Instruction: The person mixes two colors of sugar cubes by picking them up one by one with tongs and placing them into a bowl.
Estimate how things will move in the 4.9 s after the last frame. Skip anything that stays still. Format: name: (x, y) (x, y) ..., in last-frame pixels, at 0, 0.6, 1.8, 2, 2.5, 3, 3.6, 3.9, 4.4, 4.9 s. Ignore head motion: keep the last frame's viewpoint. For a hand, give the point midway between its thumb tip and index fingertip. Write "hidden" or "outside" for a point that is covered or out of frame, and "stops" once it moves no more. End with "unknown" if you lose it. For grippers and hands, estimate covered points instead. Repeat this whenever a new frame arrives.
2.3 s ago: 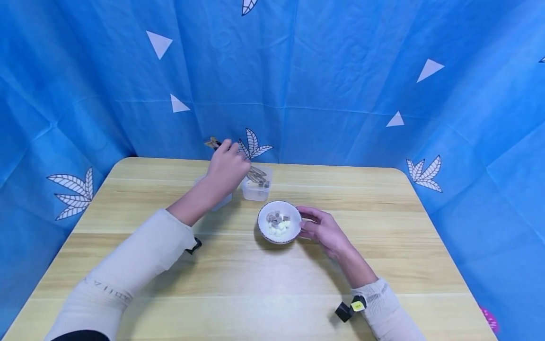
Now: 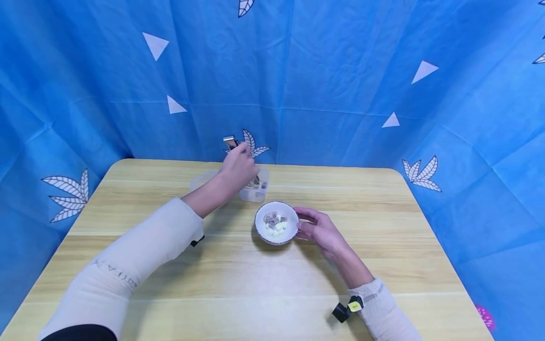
metal tongs: (243, 163) (230, 163) (223, 194) (226, 198) (217, 184) (225, 165) (237, 163) (241, 163) (248, 163) (253, 163)
brown sugar cube: hidden (257, 179) (268, 202) (271, 206) (272, 214) stops
left hand: (239, 170) (230, 164) (233, 192) (234, 195) (229, 181) (228, 164) (237, 163) (240, 165) (244, 169) (247, 171)

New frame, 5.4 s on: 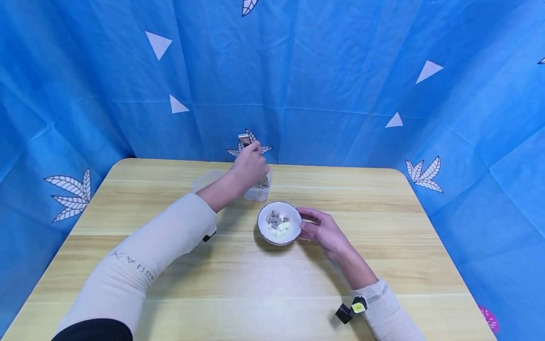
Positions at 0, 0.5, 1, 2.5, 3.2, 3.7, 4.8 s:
metal tongs: (254, 163) (241, 164) (230, 161) (235, 200) (225, 177) (225, 163) (236, 171)
brown sugar cube: (265, 184) (262, 184) (265, 175) (279, 212) (277, 218) stops
left hand: (249, 172) (240, 168) (232, 161) (244, 201) (236, 177) (233, 165) (235, 179)

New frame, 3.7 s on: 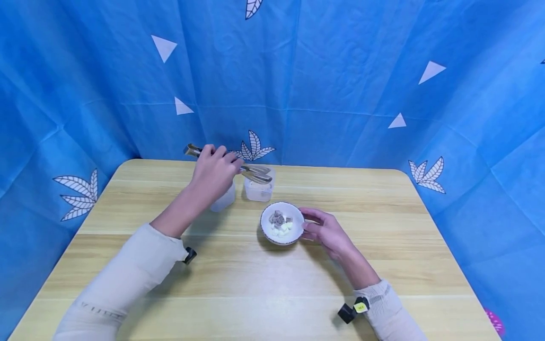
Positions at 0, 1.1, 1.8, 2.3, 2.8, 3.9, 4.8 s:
metal tongs: (228, 164) (239, 171) (238, 172) (233, 171) (229, 170) (218, 179) (229, 198)
brown sugar cube: hidden hidden (266, 186) (267, 184) (267, 178) (266, 180) (274, 205)
left hand: (236, 165) (239, 180) (237, 179) (232, 174) (235, 168) (228, 176) (236, 198)

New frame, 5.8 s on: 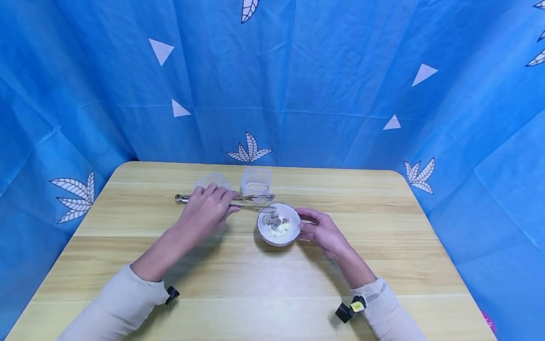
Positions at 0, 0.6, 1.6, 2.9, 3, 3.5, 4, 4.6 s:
metal tongs: (226, 201) (221, 179) (231, 169) (252, 167) (254, 166) (256, 168) (247, 168) (237, 172)
left hand: (234, 201) (232, 180) (236, 175) (251, 175) (253, 175) (255, 175) (246, 176) (236, 170)

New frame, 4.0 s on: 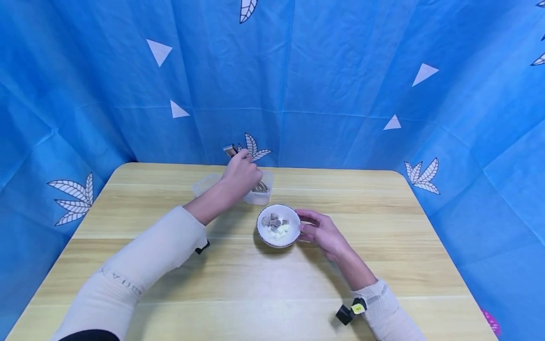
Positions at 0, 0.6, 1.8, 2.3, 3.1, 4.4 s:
metal tongs: (246, 170) (236, 173) (221, 179) (224, 190) (229, 205) (225, 218)
brown sugar cube: (264, 189) (267, 187) (265, 182) (271, 192) (275, 210) (289, 234)
left hand: (246, 177) (235, 171) (229, 177) (232, 189) (237, 206) (230, 216)

